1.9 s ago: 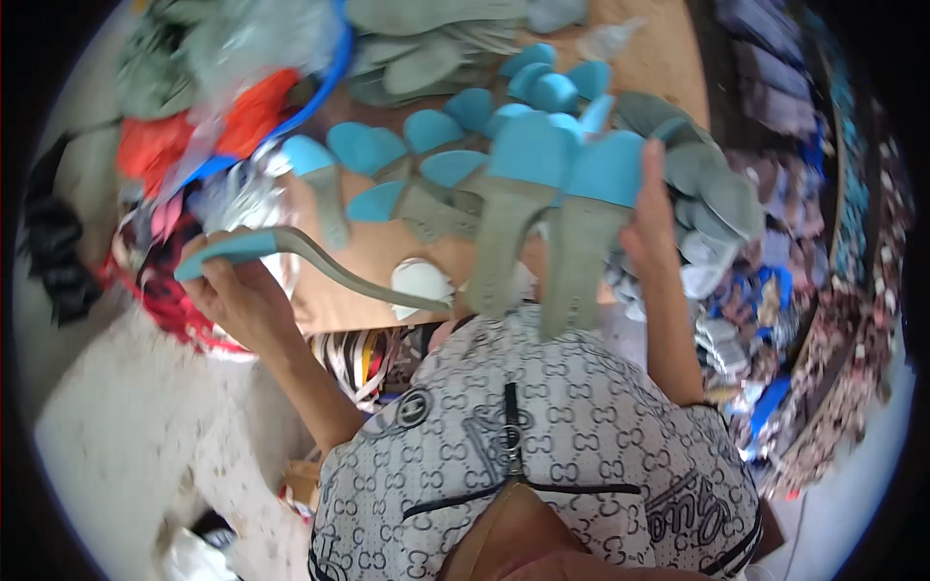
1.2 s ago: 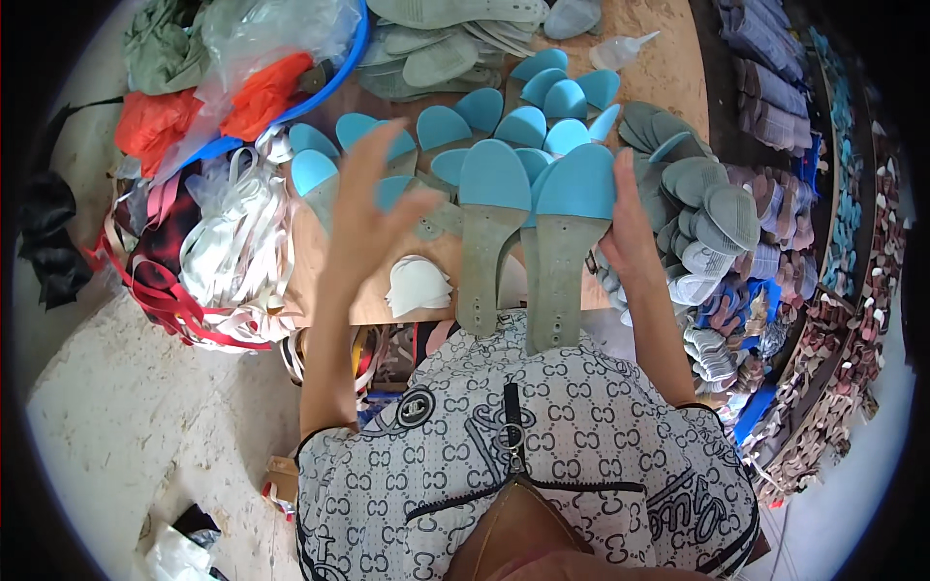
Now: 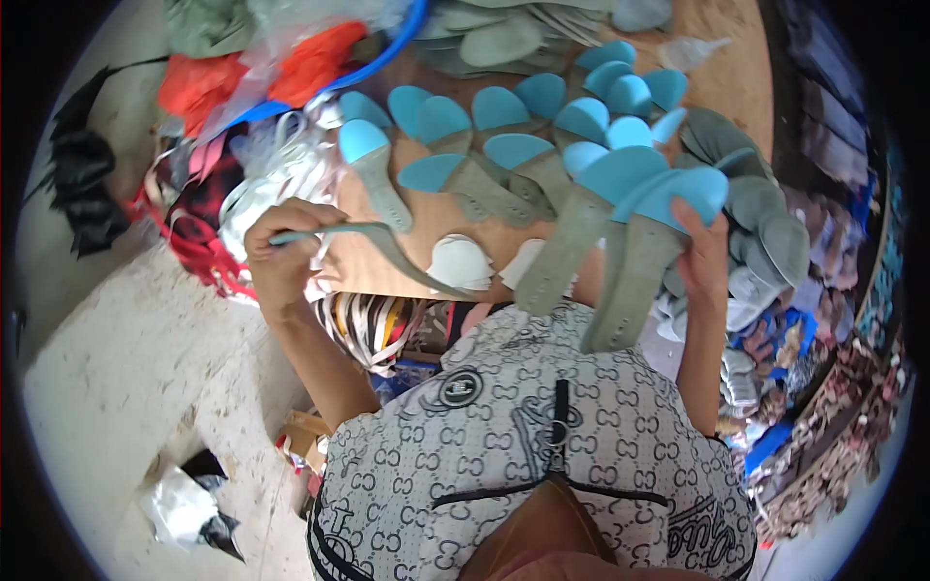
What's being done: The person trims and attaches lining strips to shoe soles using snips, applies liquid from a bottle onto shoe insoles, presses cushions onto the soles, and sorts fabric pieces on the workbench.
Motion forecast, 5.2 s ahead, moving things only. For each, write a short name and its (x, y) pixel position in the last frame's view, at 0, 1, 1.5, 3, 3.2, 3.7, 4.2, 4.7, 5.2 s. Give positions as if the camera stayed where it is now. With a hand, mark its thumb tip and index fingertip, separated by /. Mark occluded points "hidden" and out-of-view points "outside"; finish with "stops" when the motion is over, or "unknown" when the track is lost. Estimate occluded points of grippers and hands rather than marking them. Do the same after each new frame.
grey insole with blue toe pad: (375, 240) (374, 172) stops
grey insole with blue toe pad: (577, 229) (538, 221) (387, 222) (379, 219) stops
grey insole with blue toe pad: (647, 254) (616, 248) (701, 183) (601, 273) (600, 287) (602, 311) (603, 322) (602, 309) (709, 182)
grey insole with blue toe pad: hidden hidden (692, 153) (577, 273) (578, 272) (577, 283) (589, 286) (588, 274) (705, 143)
left hand: (332, 239)/(331, 222) (556, 182)/(557, 144) (369, 199)/(369, 190) (568, 230)/(568, 249) (567, 241)/(586, 246) (570, 260)/(586, 272) (573, 271)/(588, 277) (571, 269)/(587, 265) (674, 246)/(688, 143)
right hand: (674, 202)/(669, 183) (660, 209)/(652, 172) (762, 176)/(751, 155) (623, 302)/(642, 277) (622, 325)/(639, 296) (624, 357)/(640, 327) (629, 373)/(647, 342) (617, 341)/(634, 314) (739, 173)/(748, 177)

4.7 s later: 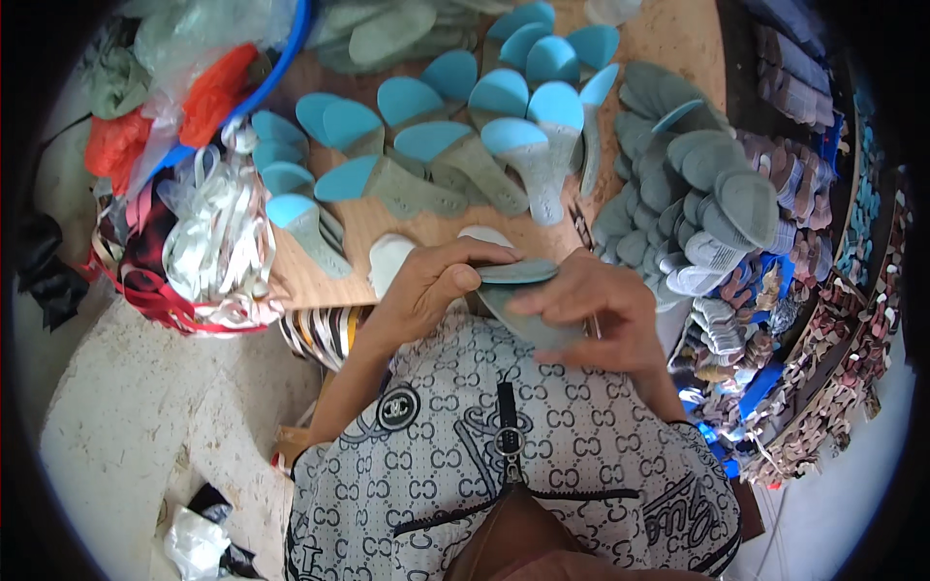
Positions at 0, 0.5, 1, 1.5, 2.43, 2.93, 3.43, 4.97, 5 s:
grey insole with blue toe pad: (526, 312) (616, 151) outside outside outside outside outside outside outside
grey insole with blue toe pad: (506, 276) (601, 108) outside outside outside outside outside outside outside
clear plastic squeeze bottle: (610, 9) (610, 9) (610, 9) (610, 9) (621, 5) (600, 17) (590, 10) (646, 1) (646, 1)
left hand: (484, 274)/(512, 261) (606, 230)/(604, 111) (626, 26)/outside outside outside outside outside outside outside
right hand: (546, 346)/(559, 317) (675, 138)/(688, 141) (651, 8)/outside outside (591, 5)/(631, 11) (578, 17)/(588, 3) (566, 3)/outside outside outside

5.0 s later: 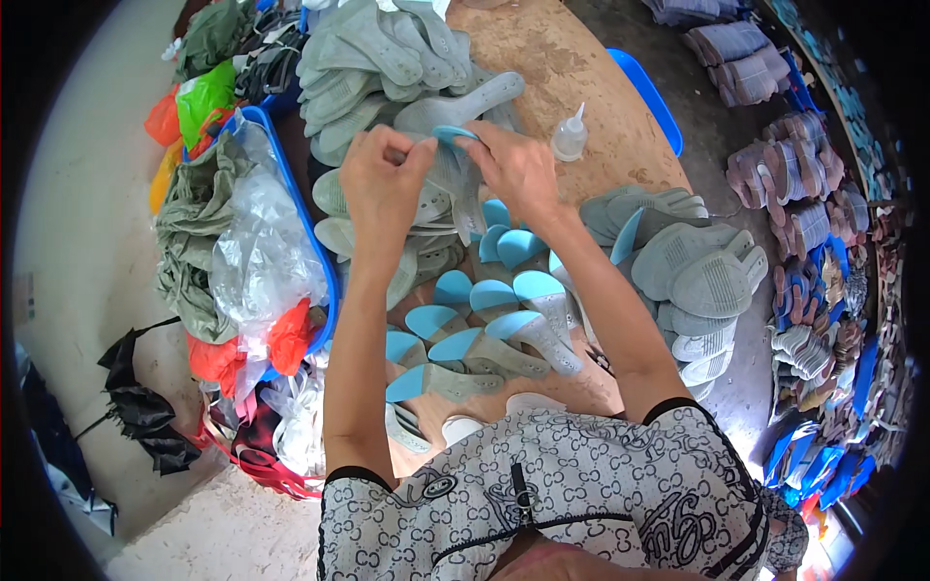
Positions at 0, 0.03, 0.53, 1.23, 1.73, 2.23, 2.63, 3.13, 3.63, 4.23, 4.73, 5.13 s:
grey insole with blue toe pad: (465, 171) (466, 170) (506, 167) (587, 300) (594, 337) (597, 327) (580, 311) stops
grey insole with blue toe pad: (448, 177) (444, 176) (386, 229) (412, 370) (547, 359) (559, 353) (549, 334) stops
left hand: (430, 147)/(408, 156) (425, 153)/(404, 163) (346, 239)/(338, 253) (351, 363)/(341, 377) (529, 349)/(522, 354) (546, 371)/(530, 341) (436, 467)/(413, 444) (439, 465)/(431, 457) (380, 427)/(366, 416) (380, 423)/(371, 410) (387, 427)/(373, 413) (374, 427)/(366, 414)
right hand: (467, 144)/(475, 123) (467, 147)/(474, 130) (549, 136)/(554, 151) (624, 255)/(619, 244) (606, 329)/(612, 296) (606, 318)/(614, 292) (561, 411)/(559, 399) (530, 414)/(516, 407) (527, 412)/(534, 405) stops

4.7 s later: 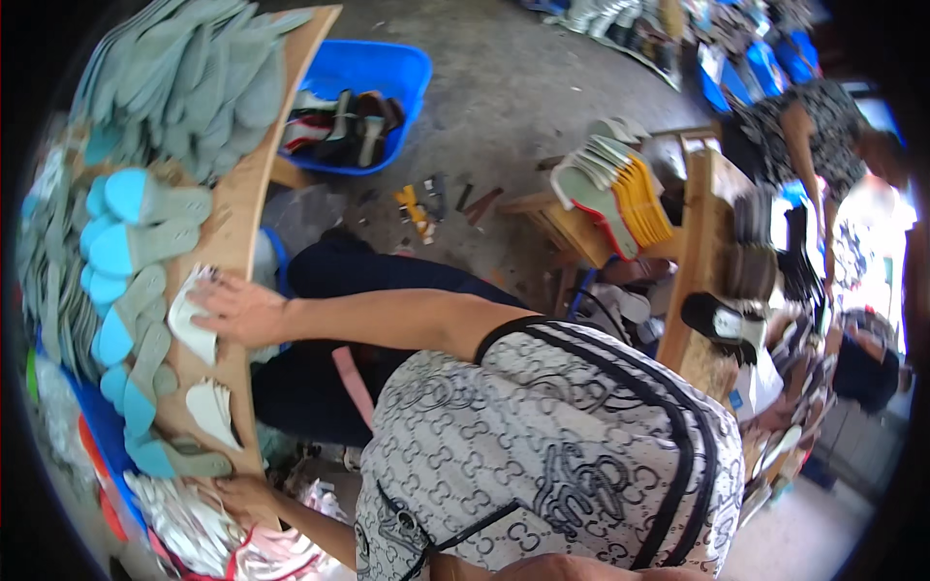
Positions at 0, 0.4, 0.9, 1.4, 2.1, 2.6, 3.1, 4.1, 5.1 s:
bunch of white fabric pieces with brown backs: (195, 311) (195, 311) (195, 311) (195, 311) (195, 311) (185, 330) (181, 315) stops
left hand: (219, 481)/(203, 477) (223, 490)/(219, 484) (226, 489)/(222, 487) (223, 488)/(222, 486) (238, 498)/(227, 505) (226, 496)/(220, 497) (237, 419)/(208, 423) (235, 425)/(217, 424) (234, 420)/(217, 423)
right hand: (225, 333)/(207, 321) (226, 341)/(204, 327) (229, 340)/(206, 330) (230, 344)/(208, 332) (229, 359)/(205, 347) (204, 321)/(197, 316) (188, 304)/(191, 293) (185, 312)/(187, 297) (186, 302)/(193, 292)

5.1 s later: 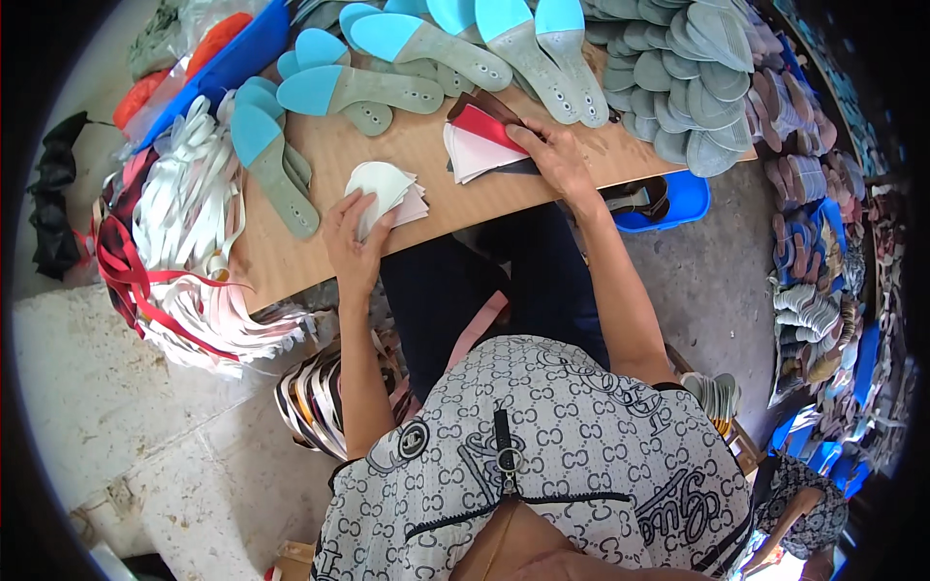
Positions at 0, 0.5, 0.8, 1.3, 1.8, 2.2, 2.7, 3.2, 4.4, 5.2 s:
bunch of white fabric pieces: (381, 192) (376, 191) (370, 185) (368, 188) (384, 195) (383, 195) (382, 188) (378, 185) (300, 248) (328, 247)
stack of pale pink fabric pieces: (411, 208) (411, 208) (411, 208) (411, 208) (411, 208) (411, 208) (411, 208) (411, 208) (385, 194) (301, 235)
bunch of white fabric pieces with brown backs: (487, 116) (490, 114) (489, 114) (487, 117) (472, 139) (469, 138) (490, 111) (494, 98) (508, 97) (512, 98)
left hand: (391, 219)/(372, 197) (389, 219)/(375, 199) (377, 215)/(372, 198) (371, 211)/(373, 199) (392, 220)/(376, 201) (394, 224)/(377, 200) (380, 210)/(375, 199) (378, 211)/(374, 194) (424, 239)/(389, 186) (328, 261)/(293, 232)
right hand: (514, 130)/(514, 130) (519, 129)/(515, 128) (517, 127)/(514, 126) (517, 131)/(518, 126) (509, 156)/(499, 129) (511, 156)/(500, 134) (509, 129)/(511, 114) (512, 121)/(516, 107) (522, 116)/(521, 108) (525, 116)/(528, 113)

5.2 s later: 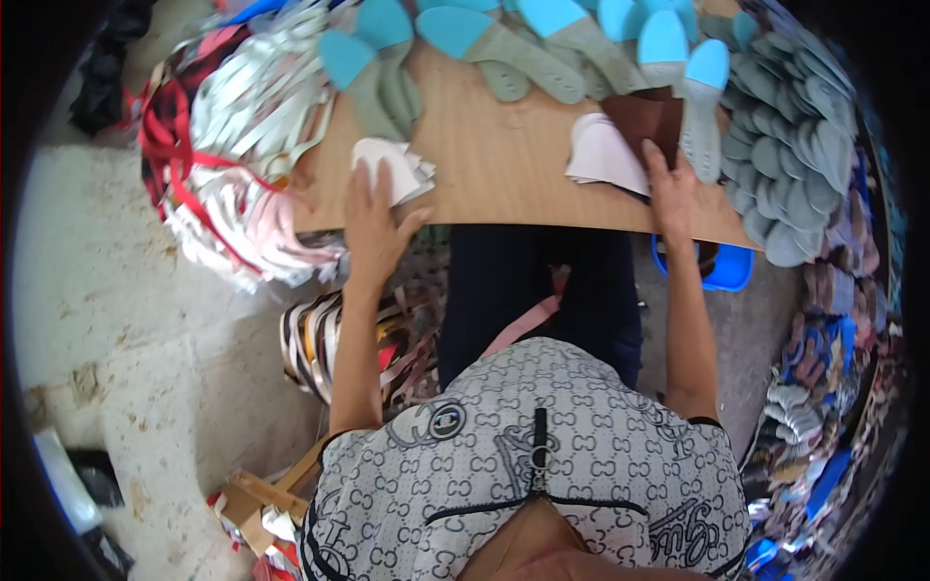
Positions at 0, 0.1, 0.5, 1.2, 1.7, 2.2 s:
bunch of white fabric pieces with brown backs: (645, 123) (641, 121) (533, 136) (520, 158) (513, 153) (523, 153)
stack of pale pink fabric pieces: (603, 154) (603, 154) (603, 154) (605, 159) (618, 162) (644, 170)
left hand: (404, 206)/(381, 163) (395, 207)/(364, 168) (439, 170)/(449, 149) (525, 190)/(490, 129) (496, 149)/(488, 139) (515, 164)/(493, 141)
right hand: (647, 144)/(647, 141) (647, 144)/(645, 143) (569, 175)/(571, 144) (602, 164)/(636, 139) (613, 166)/(652, 155) (645, 165)/(655, 154)

